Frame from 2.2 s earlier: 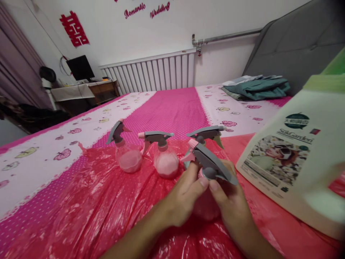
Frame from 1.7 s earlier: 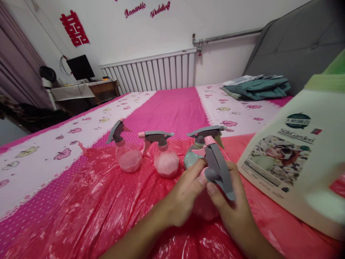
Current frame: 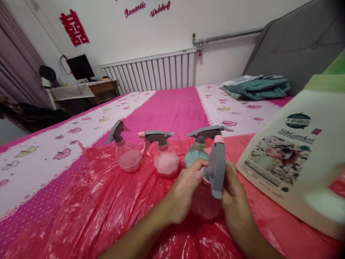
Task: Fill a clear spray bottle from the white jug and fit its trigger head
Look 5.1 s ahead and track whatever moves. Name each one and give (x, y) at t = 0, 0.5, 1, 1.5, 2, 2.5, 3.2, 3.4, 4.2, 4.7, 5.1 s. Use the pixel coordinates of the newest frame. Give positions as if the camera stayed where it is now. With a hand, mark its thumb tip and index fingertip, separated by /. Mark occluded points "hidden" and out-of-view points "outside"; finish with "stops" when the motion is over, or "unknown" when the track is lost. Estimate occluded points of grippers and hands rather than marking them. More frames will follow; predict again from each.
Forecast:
grey and pink trigger head: (217, 166) (215, 164) (214, 165) (217, 166) (220, 168) (217, 164) (217, 162) (217, 162) (211, 160) (212, 161) (215, 162)
left hand: (205, 167)/(224, 172) (202, 165)/(212, 160) (203, 165)/(209, 162) (204, 165)/(212, 171) (205, 166)/(212, 172) (208, 170)/(219, 171) (215, 175)/(222, 175) (215, 175)/(221, 176) (215, 172)/(225, 162) (215, 173)/(226, 175) (212, 173)/(217, 164)
right hand: (209, 177)/(205, 167) (206, 175)/(204, 162) (204, 178)/(205, 164) (204, 176)/(207, 161) (210, 178)/(209, 164) (208, 176)/(209, 160) (207, 177)/(208, 162) (207, 177)/(208, 162) (214, 177)/(209, 167) (230, 182)/(234, 177) (236, 167)/(227, 166)

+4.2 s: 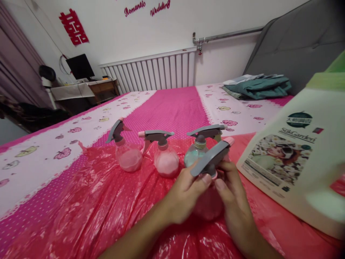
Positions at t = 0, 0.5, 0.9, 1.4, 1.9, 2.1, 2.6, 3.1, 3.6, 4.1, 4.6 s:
grey and pink trigger head: (211, 160) (212, 161) (215, 162) (212, 161) (208, 161) (204, 160) (205, 160) (208, 160) (207, 164) (222, 171) (207, 160)
clear pinkish spray bottle: (208, 199) (209, 199) (210, 199) (210, 198) (211, 198) (208, 198) (205, 204) (205, 207) (208, 210) (211, 209) (207, 200)
left hand: (215, 171)/(225, 161) (215, 173)/(226, 175) (212, 172)/(218, 163) (209, 169)/(211, 165) (201, 168)/(209, 164) (199, 168)/(206, 159) (205, 173)/(212, 167) (209, 176)/(214, 168) (212, 185)/(212, 166) (207, 216)/(207, 180) (217, 208)/(198, 166)
right hand: (214, 176)/(209, 167) (230, 181)/(234, 177) (236, 166)/(228, 166) (232, 169)/(225, 175) (231, 173)/(228, 185) (227, 170)/(224, 183) (224, 173)/(223, 183) (226, 175)/(222, 181) (234, 186)/(220, 186) (237, 201)/(222, 191) (220, 190)/(208, 192)

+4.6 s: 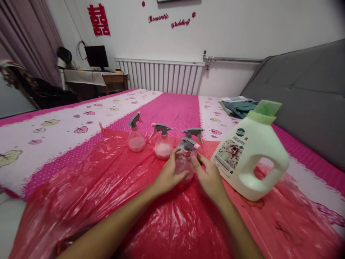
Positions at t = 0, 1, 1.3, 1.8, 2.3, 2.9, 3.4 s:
grey and pink trigger head: (189, 145) (199, 162) (198, 163) (194, 166) (196, 172) (198, 171) (196, 167)
clear pinkish spray bottle: (184, 165) (188, 184) (189, 190) (189, 191) (191, 194) stops
left hand: (189, 172)/(184, 149) (196, 194)/(189, 166) (191, 175)/(191, 163) (194, 173)/(196, 164) (195, 178)/(202, 166) (195, 179)/(206, 168) (195, 176)/(200, 166)
right hand: (191, 156)/(186, 161) (194, 177)/(195, 191) (193, 180)/(198, 197) (211, 170)/(209, 179) (200, 177)/(196, 159) (192, 178)/(202, 165) (196, 176)/(200, 162)

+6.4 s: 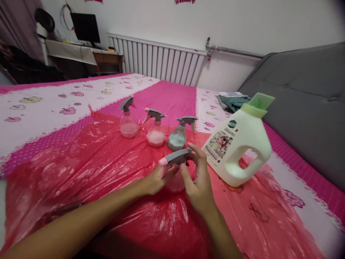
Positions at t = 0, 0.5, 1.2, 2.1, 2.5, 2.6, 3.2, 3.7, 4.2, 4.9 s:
grey and pink trigger head: (176, 158) (182, 154) (185, 153) (182, 150) (183, 149) (182, 150) (186, 153) (186, 154) (184, 155) (183, 156)
left hand: (178, 166)/(187, 163) (180, 168)/(186, 163) (183, 169)/(188, 157) (182, 169)/(184, 156) (183, 169)/(186, 156) (183, 170)/(187, 154) (181, 171)/(185, 151) (179, 167)/(188, 153) stops
right hand: (182, 164)/(187, 144) (175, 162)/(179, 158) (178, 165)/(181, 160) (181, 160)/(177, 158) (181, 160)/(177, 157) (179, 161)/(178, 158) (176, 162)/(182, 159) stops

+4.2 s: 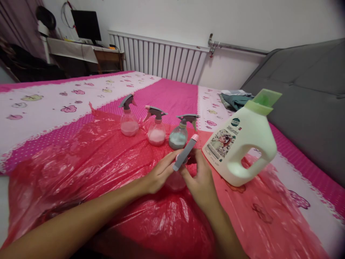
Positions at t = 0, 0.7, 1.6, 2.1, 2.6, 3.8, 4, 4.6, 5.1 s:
left hand: (178, 165)/(189, 150) (182, 170)/(191, 150) (181, 165)/(189, 151) (181, 164)/(188, 156) (177, 164)/(184, 152) (177, 159)/(189, 158) (178, 160)/(190, 156) (182, 163)/(189, 153) (184, 163)/(189, 157)
right hand: (177, 161)/(182, 155) (176, 161)/(182, 157) (180, 159)/(182, 154) (177, 160)/(182, 154) (176, 162)/(182, 155) (182, 158)/(195, 144) (182, 157)/(189, 153) (180, 158)/(194, 168) (182, 157)/(190, 161)

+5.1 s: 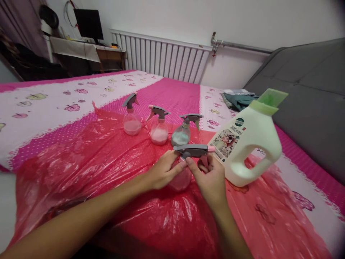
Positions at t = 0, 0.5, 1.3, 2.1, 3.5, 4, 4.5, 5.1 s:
grey and pink trigger head: (191, 150) (192, 153) (188, 154) (188, 158) (185, 152) (187, 151) stops
left hand: (188, 162)/(192, 156) (186, 162)/(190, 157) (185, 161)/(191, 157) (185, 159)/(191, 165) (181, 162)/(188, 159) (182, 158)/(191, 156) stops
right hand: (187, 156)/(194, 160) (185, 158)/(190, 163) (186, 172)/(181, 155) (187, 159)/(183, 156) (177, 160)/(186, 156) (176, 159)/(185, 156) (184, 160)/(186, 157) (180, 161)/(184, 156)

